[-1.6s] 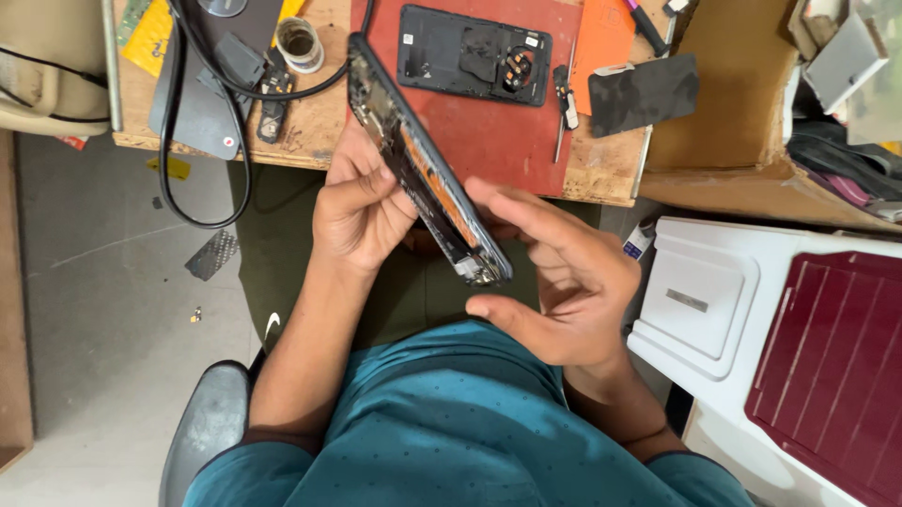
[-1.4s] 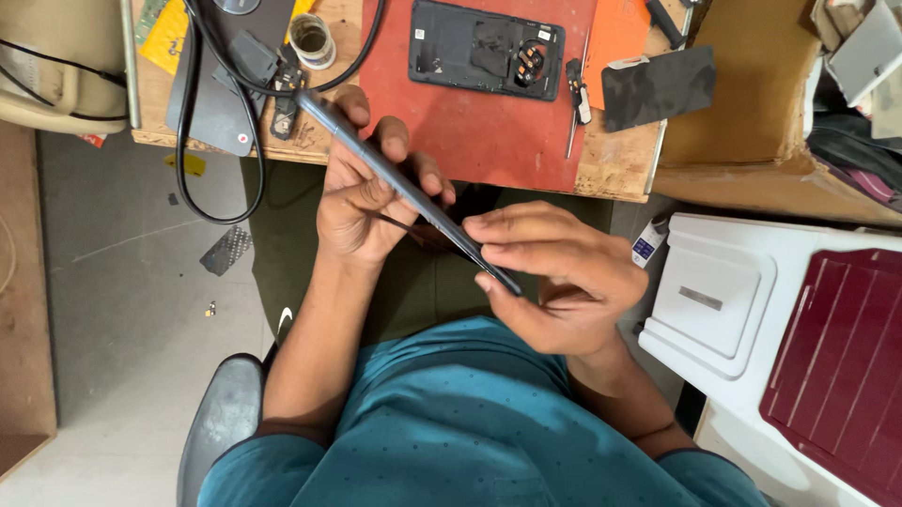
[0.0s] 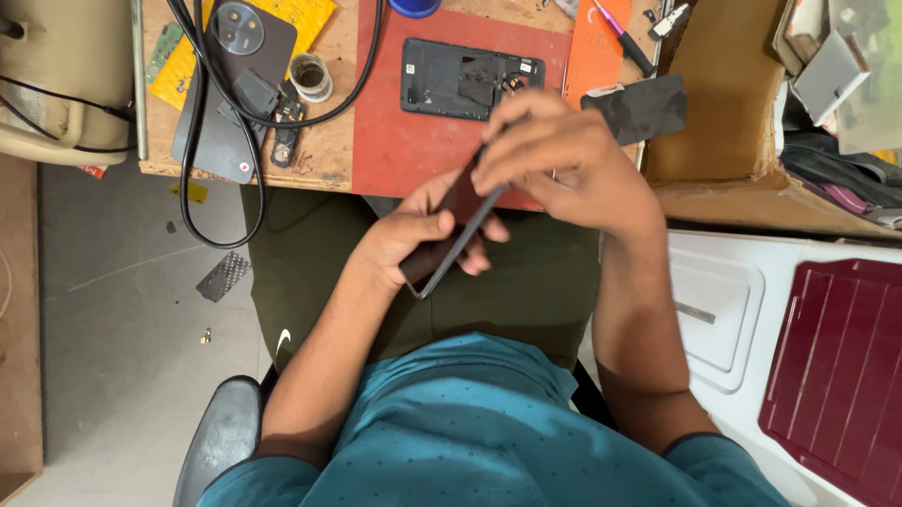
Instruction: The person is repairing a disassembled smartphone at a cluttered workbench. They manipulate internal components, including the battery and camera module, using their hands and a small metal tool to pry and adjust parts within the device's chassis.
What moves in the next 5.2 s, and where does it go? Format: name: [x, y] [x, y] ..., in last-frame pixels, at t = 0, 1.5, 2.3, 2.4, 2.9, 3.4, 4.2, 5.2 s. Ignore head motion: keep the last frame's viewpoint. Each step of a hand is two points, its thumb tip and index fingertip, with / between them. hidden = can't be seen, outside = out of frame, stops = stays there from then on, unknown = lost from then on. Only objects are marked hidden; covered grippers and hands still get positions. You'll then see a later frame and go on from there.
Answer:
opened smartphone with exposed battery: [458, 218] [413, 164] [377, 135] [375, 135] [361, 138] [376, 143] [393, 147] [358, 139]
small metal scalpel blade: [603, 90] [603, 90] [603, 90] [603, 90] hidden hidden hidden [447, 211]
left hand: [449, 218]/[496, 181] [449, 218]/[413, 99] [403, 186]/[365, 85] [402, 188]/[363, 84] [379, 179]/[365, 83] [383, 193]/[376, 95] [402, 195]/[395, 92] [397, 199]/[351, 102]
right hand: [508, 177]/[478, 177] [449, 248]/[447, 250] [563, 134]/[561, 128] [555, 133]/[553, 126] [560, 97]/[569, 69] [540, 9]/[553, 5] [603, 95]/[614, 88] [448, 219]/[448, 209]

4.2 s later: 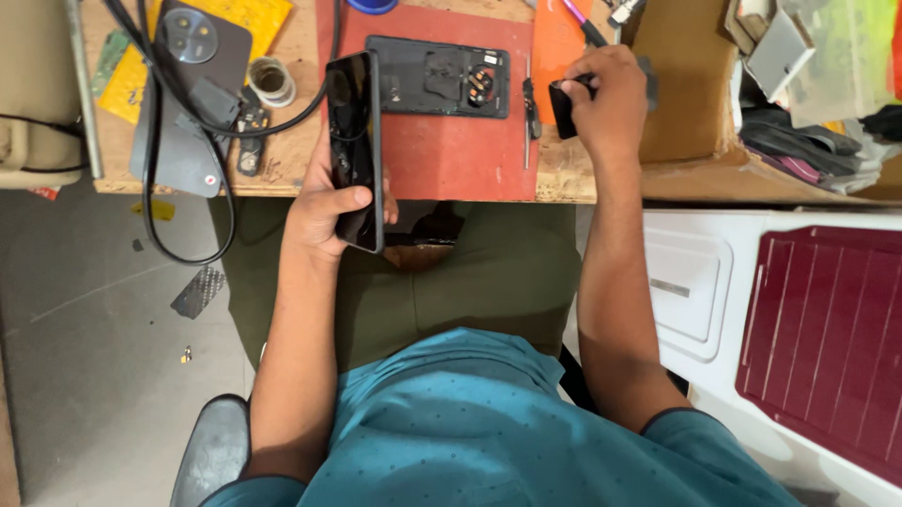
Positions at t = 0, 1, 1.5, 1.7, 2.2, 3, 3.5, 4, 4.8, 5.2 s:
opened smartphone with exposed battery: [357, 151] [319, 145] [322, 156] [309, 157] [295, 172] [293, 192] [284, 216] [278, 215] [322, 144] [342, 118]
small metal scalpel blade: hidden [413, 215] [417, 240] [426, 245] [447, 249] [459, 257] [462, 272] hidden hidden hidden
left hand: [369, 199]/[354, 94] [363, 203]/[309, 108] [383, 226]/[303, 114] [381, 225]/[286, 119] [398, 231]/[245, 130] [399, 247]/[232, 170] [402, 258]/[219, 209] [403, 256]/[219, 219] [399, 175]/[261, 158] [405, 151]/[315, 98]
right hand: [564, 85]/[574, 77] [418, 220]/[417, 210] [429, 240]/[442, 237] [423, 245]/[441, 237] [440, 252]/[461, 247] [444, 257]/[474, 261] [449, 266]/[477, 275] [433, 272]/[468, 277] [441, 180]/[458, 186] [465, 142]/[490, 139]

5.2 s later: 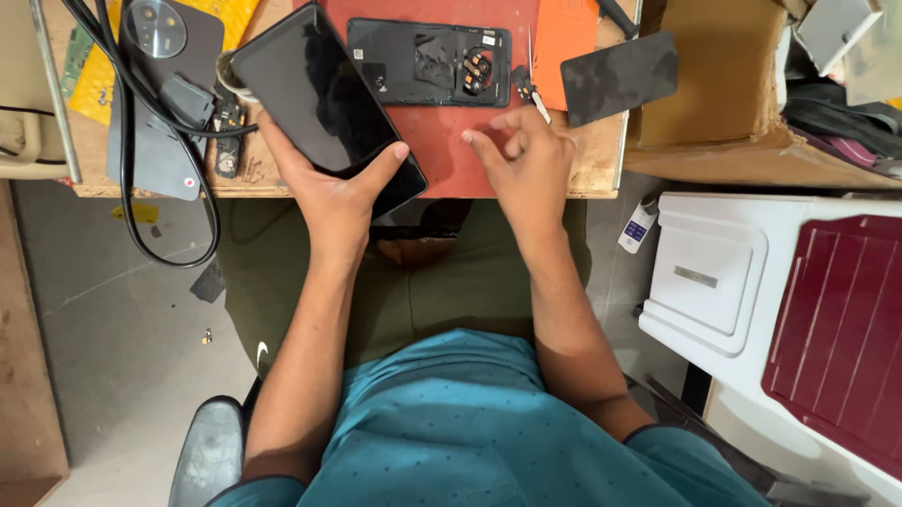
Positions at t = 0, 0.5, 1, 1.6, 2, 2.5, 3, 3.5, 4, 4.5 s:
opened smartphone with exposed battery: [328, 113] [361, 100] [372, 107] [368, 110] [377, 112] [377, 112] [358, 106] [319, 108] [314, 106] [344, 108]
black SIM card tray: hidden hidden hidden hidden hidden [436, 166] [440, 162] [461, 79] outside outside
left hand: [400, 147]/[297, 91] [421, 144]/[341, 76] [427, 151]/[351, 76] [424, 153]/[355, 77] [430, 158]/[366, 80] [430, 157]/[361, 58] [414, 152]/[350, 80] [320, 140]/[296, 50] [328, 142]/[294, 49] [389, 152]/[304, 43]
right hand: [472, 131]/[500, 127] [437, 162]/[433, 159] [442, 160]/[447, 167] [429, 167]/[430, 164] [425, 161]/[441, 171] [435, 165]/[435, 163] [445, 155]/[436, 148] [518, 32]/[519, 30] outside [413, 171]/[405, 158]

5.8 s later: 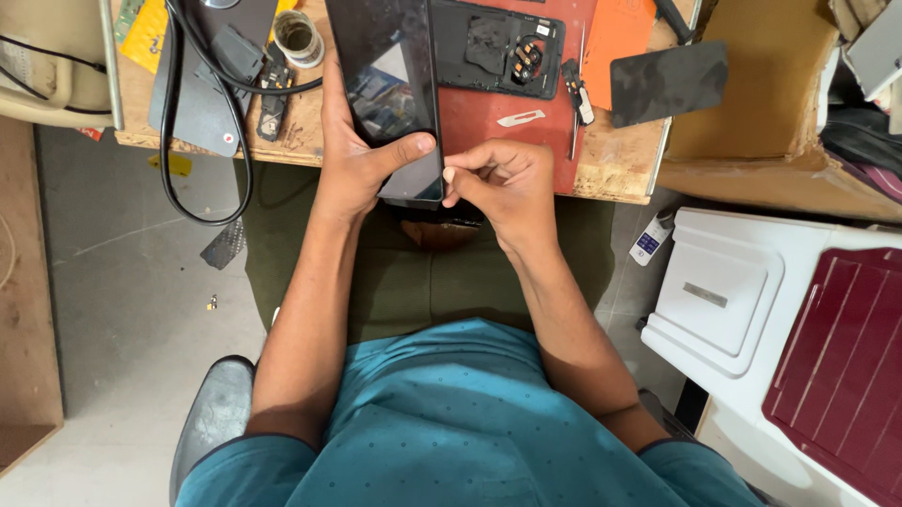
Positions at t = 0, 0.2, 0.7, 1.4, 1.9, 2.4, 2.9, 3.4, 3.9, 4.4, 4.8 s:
opened smartphone with exposed battery: [390, 96] [392, 93] [392, 94] [380, 100] [383, 103] [345, 91] [301, 97] [365, 93] [349, 132] [321, 201] [297, 278]
small metal scalpel blade: [520, 118] [520, 118] [520, 118] [520, 118] [520, 118] [519, 121] [505, 162] [484, 224] [510, 254] [539, 305] [511, 315]
left hand: [433, 145]/[357, 36] [436, 149]/[358, 37] [435, 152]/[371, 38] [416, 158]/[363, 30] [420, 163]/[364, 38] [296, 157]/[355, 62] [265, 146]/[342, 79] [435, 169]/[359, 52] [452, 234]/[351, 106] [441, 299]/[323, 167] [451, 338]/[320, 211]
right hand: [449, 172]/[449, 165] [451, 169]/[450, 164] [446, 167]/[446, 160] [435, 181]/[431, 177] [432, 190]/[428, 180] [520, 133]/[523, 118] [513, 144]/[530, 138] [475, 277]/[481, 183] [505, 260]/[515, 233] [511, 312]/[526, 284] [518, 332]/[525, 308]

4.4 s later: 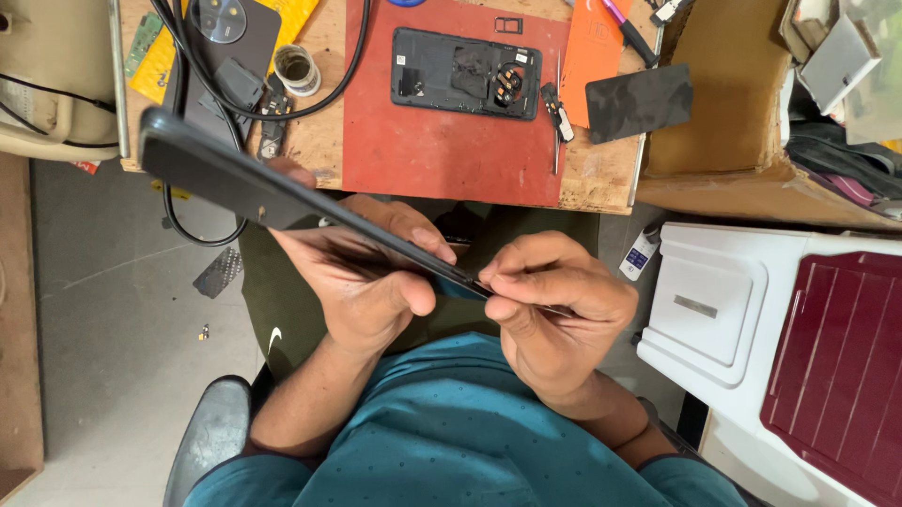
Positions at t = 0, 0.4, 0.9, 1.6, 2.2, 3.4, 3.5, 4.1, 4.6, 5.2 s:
opened smartphone with exposed battery: [313, 207] [291, 272] [298, 308] [309, 382] [303, 338] [360, 218] [370, 219] [400, 222] [408, 240] [494, 295]
small metal scalpel blade: [514, 297] [489, 307] [494, 300] [490, 305] [493, 310] [504, 244] [496, 244] [504, 336] [512, 339] [587, 282]
left hand: [423, 293]/[316, 179] [432, 326]/[311, 214] [462, 316]/[336, 241] [472, 329]/[346, 309] [470, 321]/[344, 277] [450, 268]/[353, 182] [434, 278]/[358, 162] [379, 290]/[490, 129] [387, 317]/[506, 154] [504, 336]/[533, 184]
right hand: [489, 305]/[502, 279] [495, 323]/[502, 300] [490, 307]/[507, 294] [482, 311]/[500, 304] [493, 329]/[497, 307] [522, 266]/[515, 250] [532, 270]/[506, 255] [477, 344]/[462, 336] [483, 352]/[468, 345] [556, 321]/[573, 288]

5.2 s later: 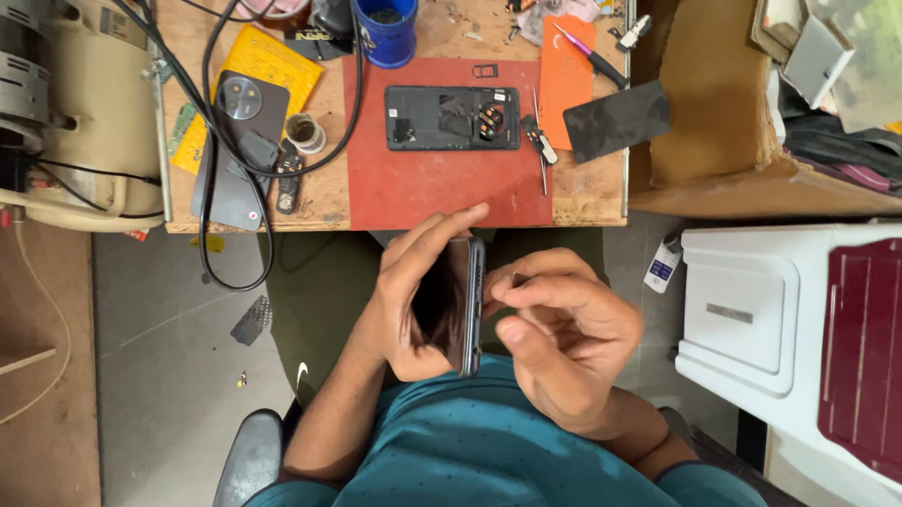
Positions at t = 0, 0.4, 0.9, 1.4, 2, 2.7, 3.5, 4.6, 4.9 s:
small metal scalpel blade: [519, 282] [514, 294] [521, 303] [556, 253] [557, 253] [556, 259] [558, 255] [579, 254] [566, 248]
left hand: [475, 344]/[479, 204] [477, 335]/[471, 210] [426, 351]/[484, 288] [411, 337]/[479, 300] [412, 351]/[522, 294] [417, 364]/[530, 310] [421, 355]/[489, 319] [409, 319]/[532, 275] [404, 275]/[527, 268]
right hand: [509, 323]/[517, 290] [493, 338]/[510, 306] [506, 315]/[524, 294] [534, 282]/[545, 256] [546, 283]/[543, 260] [543, 285]/[541, 265] [540, 280]/[540, 262] [555, 267]/[565, 221] [550, 264]/[557, 219]

